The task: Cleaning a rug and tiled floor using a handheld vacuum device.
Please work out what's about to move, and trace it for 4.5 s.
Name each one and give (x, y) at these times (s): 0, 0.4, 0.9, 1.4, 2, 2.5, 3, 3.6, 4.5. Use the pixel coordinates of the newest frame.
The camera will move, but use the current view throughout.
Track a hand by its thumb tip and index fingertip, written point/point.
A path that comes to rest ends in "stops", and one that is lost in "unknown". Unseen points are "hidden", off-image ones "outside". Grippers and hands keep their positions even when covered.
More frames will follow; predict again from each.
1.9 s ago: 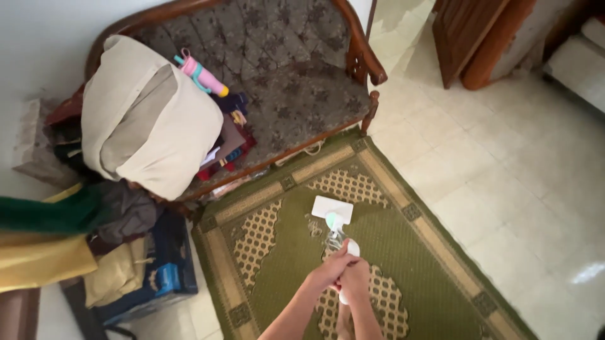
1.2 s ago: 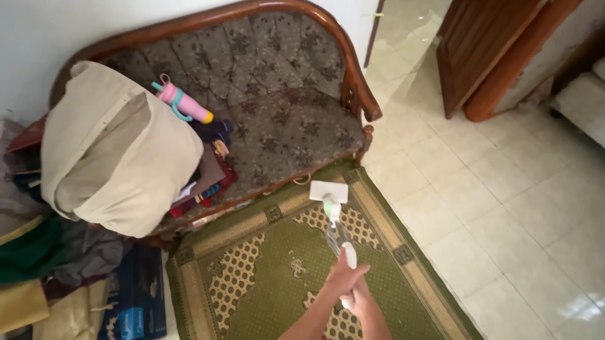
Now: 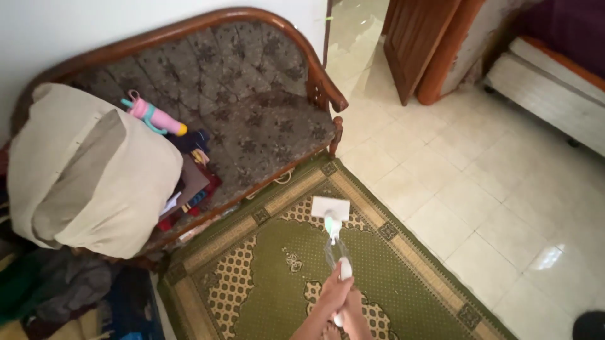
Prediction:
white stick vacuum cleaner: (333, 234) (352, 175) (363, 201) (382, 320) outside outside (395, 315) (367, 243) (374, 198)
left hand: (352, 277)/(339, 260) (374, 207)/(359, 197) (388, 236)/(370, 225) outside/(393, 337) outside outside outside/(417, 338) (405, 270)/(381, 257) (404, 217)/(384, 213)
right hand: (342, 278)/(336, 282) (364, 215)/(358, 222) (376, 243)/(370, 247) outside outside outside outside (393, 279)/(392, 290) (393, 230)/(390, 238)

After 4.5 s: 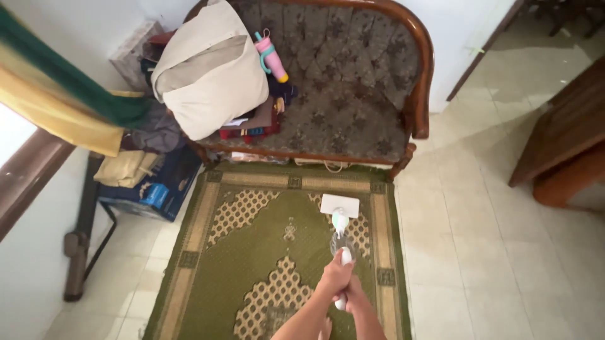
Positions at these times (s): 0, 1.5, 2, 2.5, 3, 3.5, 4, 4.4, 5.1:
white stick vacuum cleaner: (340, 228) outside (319, 299) (310, 216) (299, 162) (292, 184) (282, 289) (292, 339) outside
left hand: (352, 262)/(341, 247) outside outside/(326, 326) (336, 248)/(318, 239) (318, 192)/(306, 193) (310, 226)/(306, 233) unknown
right hand: (340, 268)/(332, 274) outside outside (328, 256)/(327, 271) (309, 199)/(305, 211) (302, 232)/(296, 243) (294, 327)/outside outside outside

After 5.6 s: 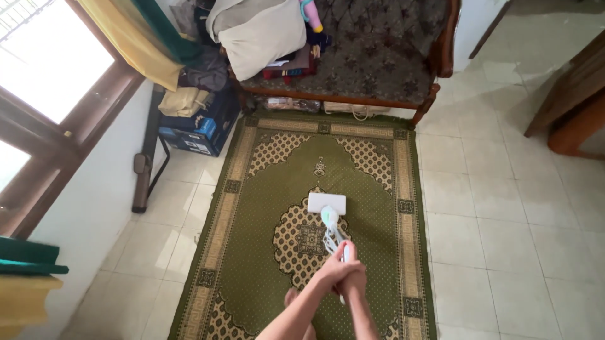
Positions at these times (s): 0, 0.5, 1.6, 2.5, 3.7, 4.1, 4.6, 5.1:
white stick vacuum cleaner: (331, 223) (335, 158) (332, 79) (276, 178) (246, 184) (256, 140) (280, 100) (268, 78)
left hand: (362, 269)/(344, 240) (369, 186)/(352, 173) (348, 95)/(335, 94) (281, 194)/(279, 182) (259, 215)/(256, 198) (270, 159)/(269, 150) (301, 113)/(292, 111) (283, 96)/(274, 91)
right hand: (344, 252)/(340, 251) (360, 184)/(354, 182) (335, 108)/(336, 101) (283, 196)/(287, 192) (257, 206)/(253, 206) (275, 171)/(262, 181) (288, 130)/(292, 127) (271, 107)/(271, 108)

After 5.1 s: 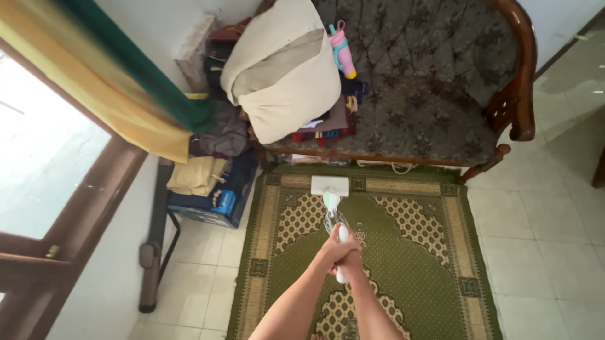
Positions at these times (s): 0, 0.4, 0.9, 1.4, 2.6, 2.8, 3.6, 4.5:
white stick vacuum cleaner: (332, 207) (284, 251) (253, 313) (255, 263) (282, 248) (280, 309) outside (369, 253)
left hand: (358, 249)/(338, 223) (296, 298)/(283, 262) outside (272, 336)/(263, 293) (312, 297)/(299, 265) outside/(290, 336) outside (381, 320)/(367, 286)
right hand: (336, 249)/(334, 244) (285, 281)/(283, 283) outside/(273, 339) (270, 313)/(276, 298) (317, 280)/(306, 293) outside outside (365, 308)/(378, 303)

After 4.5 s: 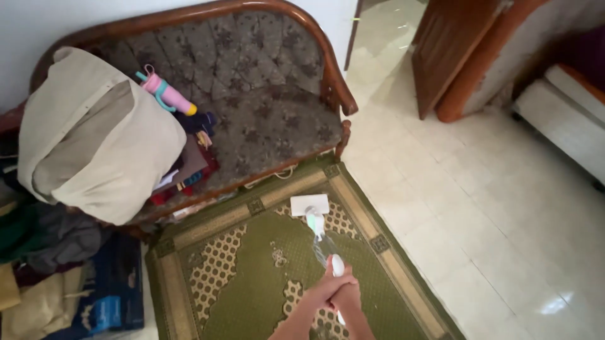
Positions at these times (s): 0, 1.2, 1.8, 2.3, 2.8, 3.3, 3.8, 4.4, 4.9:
white stick vacuum cleaner: (317, 229) (347, 269) (366, 315) outside outside outside outside outside outside
left hand: (354, 282)/(329, 259) (409, 312)/(367, 293) outside/(390, 333) outside outside outside outside outside outside
right hand: (337, 280)/(346, 269) (377, 305)/(379, 302) (383, 313)/(380, 323) outside outside outside outside outside outside

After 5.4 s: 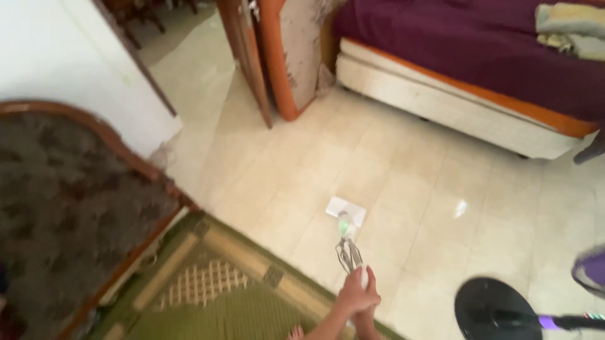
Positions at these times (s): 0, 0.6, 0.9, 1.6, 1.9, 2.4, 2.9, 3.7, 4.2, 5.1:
white stick vacuum cleaner: (346, 232) (366, 163) (373, 133) (393, 67) (397, 59) (397, 57) (378, 78) (351, 159) (338, 225) (341, 328)
left hand: (377, 299)/(357, 264) (379, 213)/(365, 194) (391, 164)/(377, 151) (406, 89)/(395, 87) (415, 73)/(403, 73) (411, 71)/(400, 75) (390, 105)/(379, 96) (367, 193)/(359, 178) (355, 287)/(352, 254) outside
right hand: (356, 279)/(367, 263) (360, 207)/(375, 192) (372, 163)/(383, 156) (392, 93)/(400, 87) (403, 73)/(409, 70) (400, 74)/(409, 71) (374, 103)/(384, 95) (343, 199)/(361, 181) (332, 275)/(343, 252) outside

